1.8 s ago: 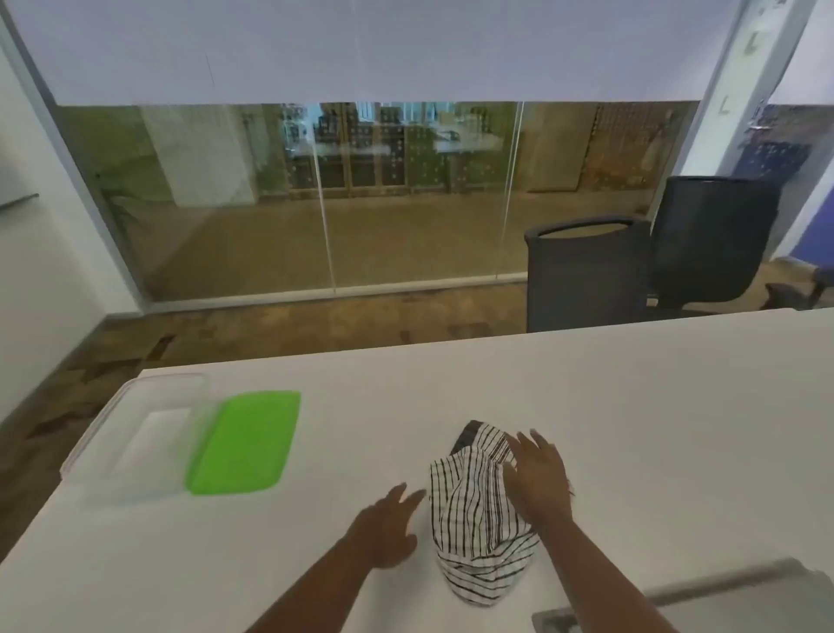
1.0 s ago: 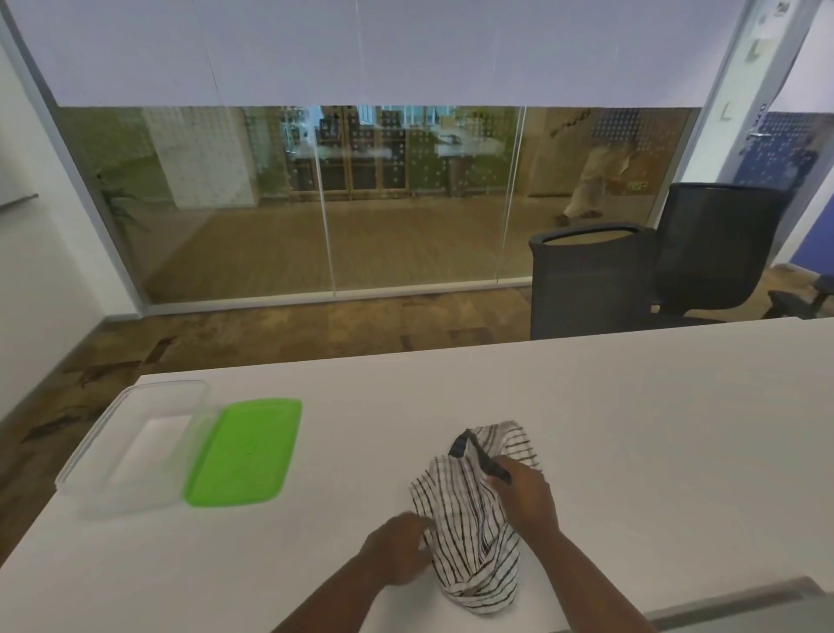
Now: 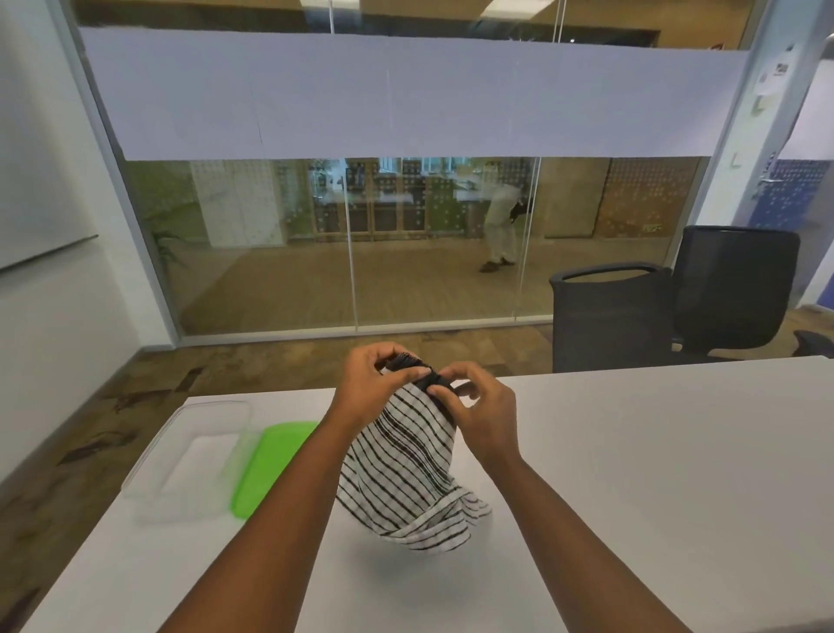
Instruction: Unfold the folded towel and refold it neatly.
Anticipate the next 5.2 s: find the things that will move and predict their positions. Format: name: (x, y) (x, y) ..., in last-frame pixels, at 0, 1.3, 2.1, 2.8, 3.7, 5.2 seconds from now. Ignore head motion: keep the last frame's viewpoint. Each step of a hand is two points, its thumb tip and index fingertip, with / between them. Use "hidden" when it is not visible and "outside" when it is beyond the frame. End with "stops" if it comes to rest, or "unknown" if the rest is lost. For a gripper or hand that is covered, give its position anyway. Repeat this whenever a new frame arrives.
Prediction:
black and white checked towel: (407, 463) (373, 449) (379, 426) (405, 469) (409, 488) (440, 470)
left hand: (425, 372)/(423, 367) (316, 265)/(312, 263) (212, 307)/(211, 308) (302, 370)/(301, 368) (418, 366)/(418, 386) (433, 393)/(433, 367)
right hand: (433, 386)/(437, 377) (439, 457)/(456, 461) (546, 395)/(532, 386) (526, 382)/(532, 378) (398, 389)/(413, 384) (417, 370)/(421, 352)

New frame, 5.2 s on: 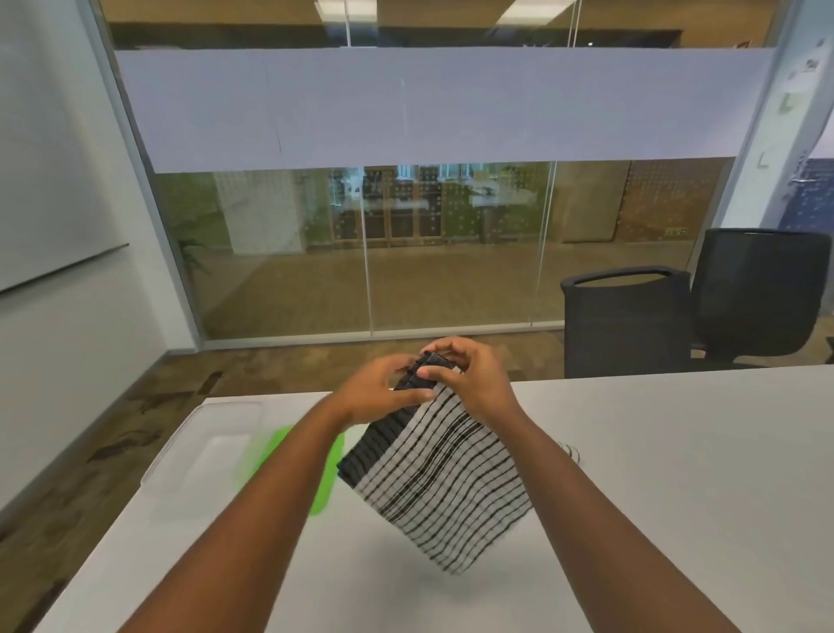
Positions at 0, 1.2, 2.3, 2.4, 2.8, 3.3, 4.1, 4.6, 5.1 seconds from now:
black and white checked towel: (437, 470) (420, 424) (421, 526) (423, 523) (423, 532) (415, 531) (420, 528) (423, 531) (404, 527)
left hand: (433, 394)/(434, 370) (362, 382)/(366, 379) (360, 511)/(367, 505) (363, 497)/(369, 494) (363, 533)/(367, 527) (357, 534)/(362, 530) (361, 533)/(359, 531) (393, 582)/(401, 536) (382, 505)/(401, 515)
right hand: (417, 372)/(421, 354) (495, 385)/(492, 382) (488, 496)/(486, 503) (483, 494)/(481, 496) (484, 507)/(479, 519) (480, 497)/(483, 504) (434, 517)/(453, 489) (461, 532)/(497, 532) (417, 507)/(420, 488)

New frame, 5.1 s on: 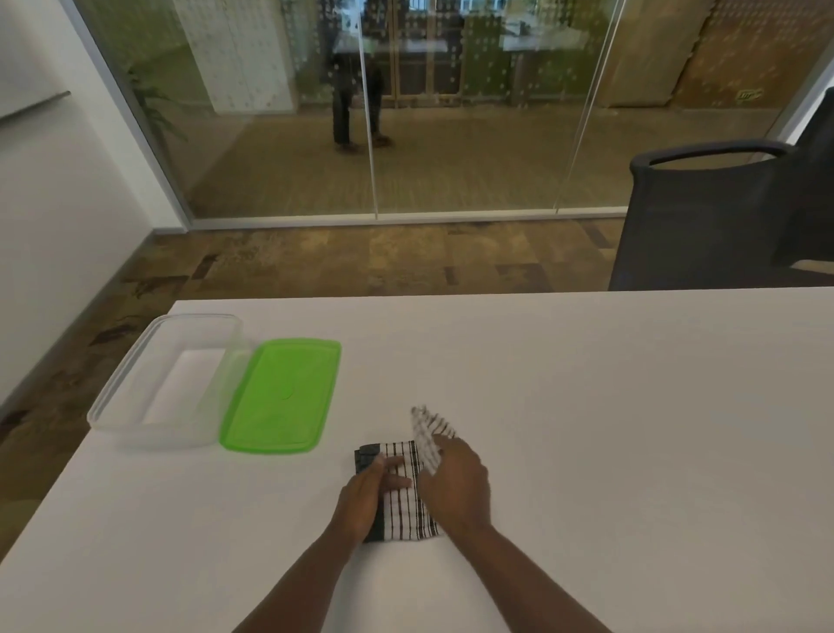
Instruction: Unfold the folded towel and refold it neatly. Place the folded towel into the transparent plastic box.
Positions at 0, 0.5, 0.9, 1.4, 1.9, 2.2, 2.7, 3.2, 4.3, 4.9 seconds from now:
black and white checked towel: (408, 483) (399, 476) (398, 491) (397, 498) (402, 492) (400, 495) (402, 495) (395, 490) (394, 475) (398, 447)
left hand: (382, 456)/(405, 462) (376, 457)/(370, 433) (371, 467)/(365, 434) (373, 469)/(372, 439) (373, 469)/(372, 440) (372, 470)/(372, 439) (366, 472)/(364, 443) (357, 472)/(349, 443) (367, 470)/(359, 456) (203, 421)/(171, 380)
right hand: (426, 464)/(430, 437) (364, 517)/(360, 498) (404, 453)/(401, 420) (394, 449)/(393, 458) (392, 440)/(406, 454) (391, 441)/(398, 463) (409, 427)/(421, 426) (379, 483)/(397, 463) (393, 484)/(395, 452) (399, 453)/(410, 426)

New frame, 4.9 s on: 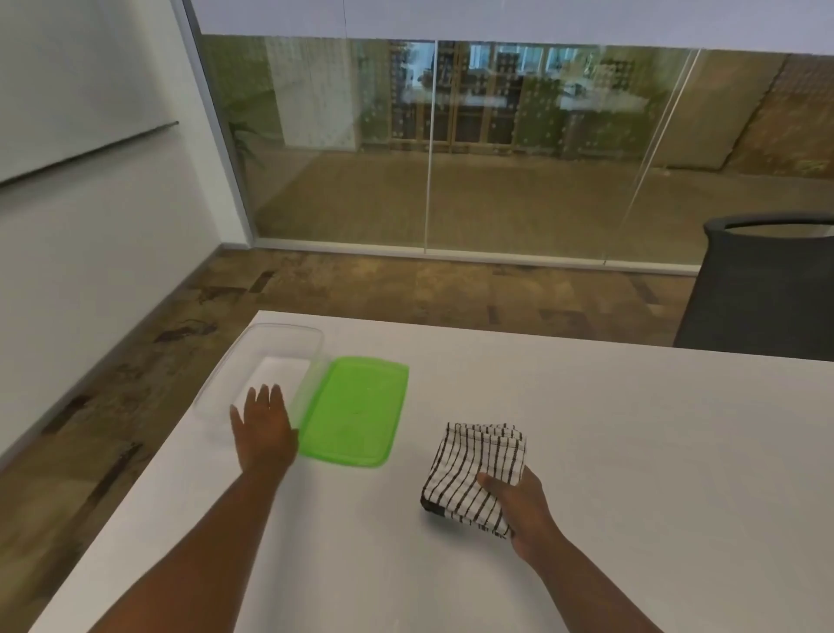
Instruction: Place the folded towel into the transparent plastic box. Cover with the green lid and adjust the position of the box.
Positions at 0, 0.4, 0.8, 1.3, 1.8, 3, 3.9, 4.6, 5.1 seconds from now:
black and white checked towel: (474, 475) (482, 472) (503, 460) (599, 445) (610, 446) (497, 456) (489, 471) (497, 475) (497, 475)
transparent plastic box: (263, 377) (261, 381) (286, 344) (449, 433) (498, 468) (492, 476) stops
green plastic lid: (354, 411) (354, 411) (354, 411) (354, 411) (354, 411) (354, 411) (356, 408) (439, 325) (515, 397)
left hand: (293, 424)/(270, 382) (260, 427)/(279, 424) (298, 389)/(307, 401) (467, 570)/(469, 542) outside/(526, 591) (477, 474)/(482, 440) (385, 466)/(372, 451) (423, 320)/(425, 329) (465, 371)/(473, 374)
right hand: (477, 481)/(485, 456) (486, 478)/(493, 453) (505, 465)/(516, 441) (600, 446)/(618, 422) (615, 451)/(628, 424) (512, 451)/(518, 441) (473, 490)/(473, 445) (499, 395)/(508, 381) (563, 432)/(565, 415)

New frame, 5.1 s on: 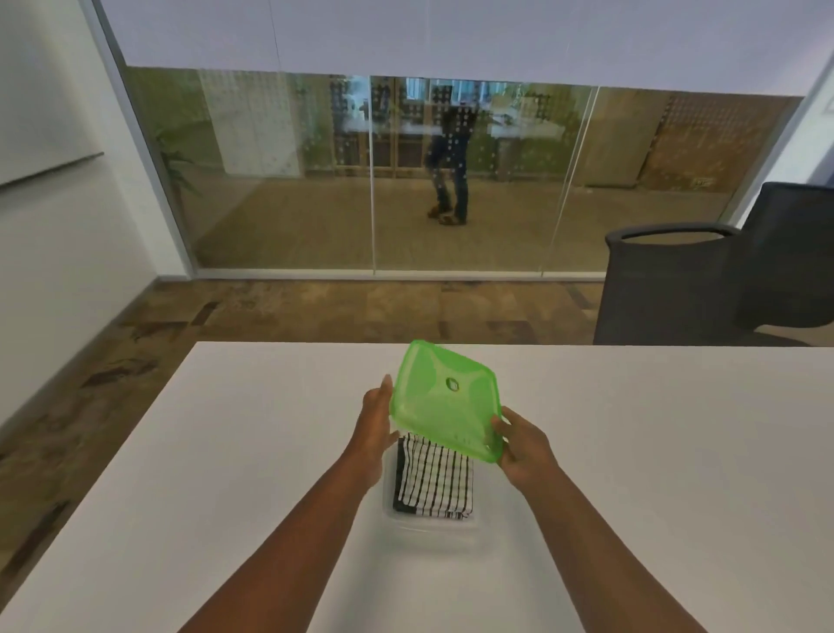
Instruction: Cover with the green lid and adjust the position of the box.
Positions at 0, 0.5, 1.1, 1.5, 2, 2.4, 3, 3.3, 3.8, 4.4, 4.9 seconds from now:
black and white checked towel: (434, 478) (434, 478) (434, 478) (434, 478) (436, 470) (439, 485) (442, 502) (441, 501) (441, 504) (442, 504) (419, 473)
transparent plastic box: (434, 483) (434, 483) (434, 483) (434, 483) (436, 475) (439, 492) (443, 520) (441, 522) (441, 524) (441, 515) (416, 475)
green plastic lid: (447, 399) (447, 445) (439, 462) (437, 459) (437, 460) (441, 476) (444, 502) (442, 501) (442, 505) (444, 500) (417, 464)
left hand: (393, 378)/(403, 381) (396, 436)/(385, 421) (392, 467)/(382, 446) (390, 467)/(389, 456) (393, 475)/(394, 461) (399, 498)/(390, 492) (402, 406)/(393, 433) (404, 408)/(391, 434) (394, 409)/(390, 440) (405, 557)/(392, 558) (390, 501)/(377, 509)
right hand: (489, 427)/(492, 412) (494, 461)/(499, 442) (478, 474)/(495, 459) (474, 474)/(493, 459) (473, 471)/(491, 451) (475, 503)/(486, 502) (481, 404)/(477, 438) (481, 406)/(481, 426) (481, 410)/(481, 444) (484, 559)/(483, 555) (456, 523)/(470, 503)

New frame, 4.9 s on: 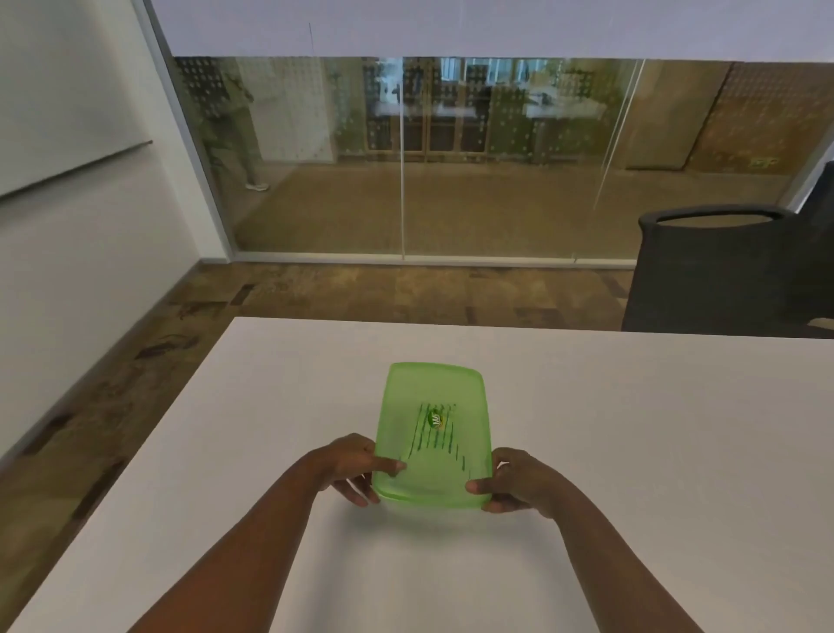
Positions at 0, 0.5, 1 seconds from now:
black and white checked towel: (434, 441) (330, 381) (272, 371)
transparent plastic box: (433, 446) (332, 386) (273, 373)
green plastic lid: (433, 433) (332, 375) (273, 363)
left hand: (406, 465)/(394, 472) (300, 402)/(274, 407) (240, 388)/(222, 396)
right hand: (468, 489)/(482, 473) (351, 422)/(379, 411) (292, 401)/(314, 391)

